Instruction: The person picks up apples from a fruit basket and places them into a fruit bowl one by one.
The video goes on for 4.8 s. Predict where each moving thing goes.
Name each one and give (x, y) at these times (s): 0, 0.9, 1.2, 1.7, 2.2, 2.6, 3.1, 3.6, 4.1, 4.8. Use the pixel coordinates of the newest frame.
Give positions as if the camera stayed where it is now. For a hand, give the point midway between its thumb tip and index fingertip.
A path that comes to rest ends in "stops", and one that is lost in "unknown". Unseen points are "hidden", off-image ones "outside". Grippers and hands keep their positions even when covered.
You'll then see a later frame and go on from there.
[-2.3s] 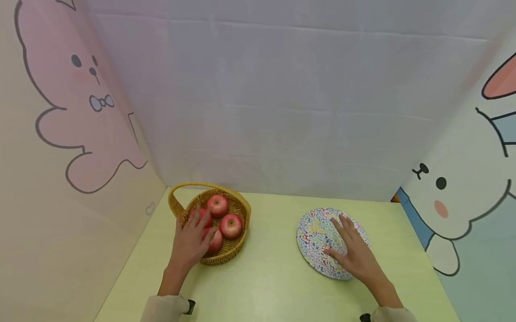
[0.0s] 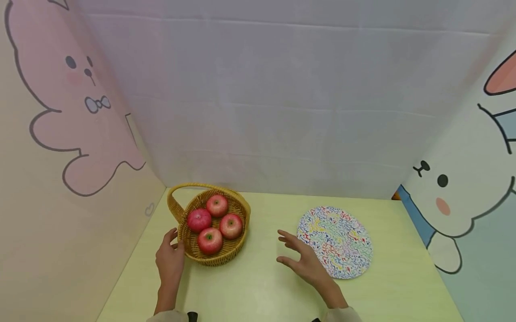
right hand: (276, 246) (263, 245) (253, 245) (234, 244) (224, 237) (217, 237) (211, 238) (208, 240) stops

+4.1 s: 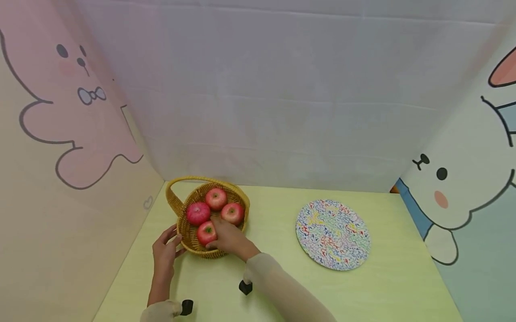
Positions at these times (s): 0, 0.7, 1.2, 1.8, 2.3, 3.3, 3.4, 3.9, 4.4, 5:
red apple with green stem: (208, 233) (208, 232) (208, 230) (208, 229) (214, 229) (241, 228) (244, 227) (255, 223) (267, 217) (284, 211)
right hand: (207, 234) (205, 233) (205, 228) (207, 228) (212, 229) (241, 229) (243, 228) (254, 224) (267, 217) (284, 211)

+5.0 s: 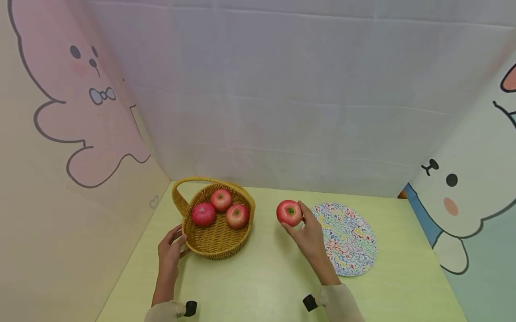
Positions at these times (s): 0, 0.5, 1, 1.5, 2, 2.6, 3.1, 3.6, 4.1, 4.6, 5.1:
red apple with green stem: (289, 213) (305, 210) (322, 210) (336, 212) (344, 214) (348, 216) stops
right hand: (289, 213) (305, 210) (323, 210) (337, 211) (345, 212) (349, 215) (352, 216) (353, 217) (353, 216) (354, 213) (346, 210)

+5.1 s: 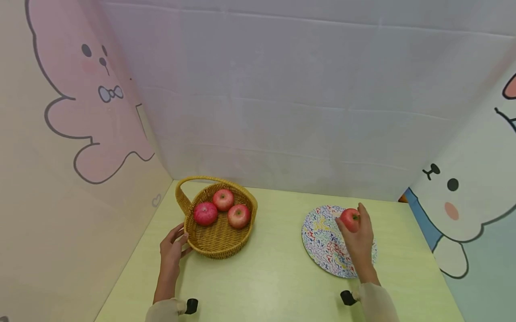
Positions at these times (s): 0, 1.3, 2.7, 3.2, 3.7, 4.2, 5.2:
right hand: (347, 212) (304, 222) (242, 230) (224, 225) (215, 219) (211, 219) (206, 217)

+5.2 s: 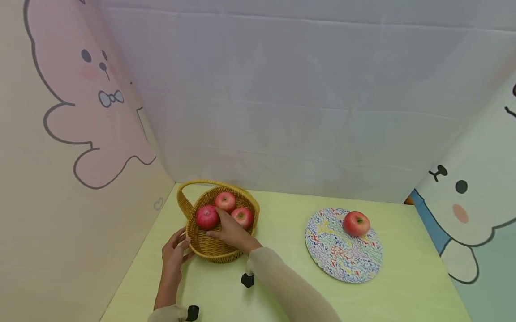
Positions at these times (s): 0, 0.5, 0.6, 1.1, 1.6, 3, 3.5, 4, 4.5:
deep pinkish-red apple: (207, 217) (207, 216) (207, 216) (207, 216) (207, 216) (212, 215) (219, 217) (225, 220) (231, 224)
right hand: (208, 220) (209, 217) (209, 216) (208, 216) (208, 214) (211, 212) (218, 215) (223, 218) (231, 223)

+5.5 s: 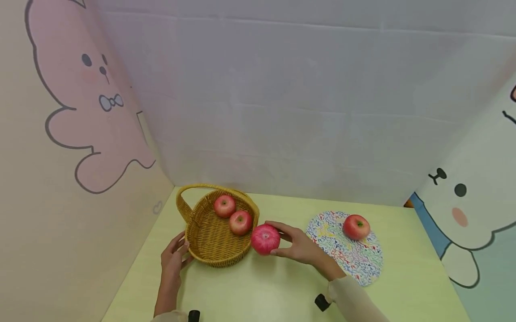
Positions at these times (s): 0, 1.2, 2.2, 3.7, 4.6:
deep pinkish-red apple: (265, 239) (312, 219) (328, 222) stops
right hand: (266, 237) (314, 220) (329, 220) (332, 226) (320, 228)

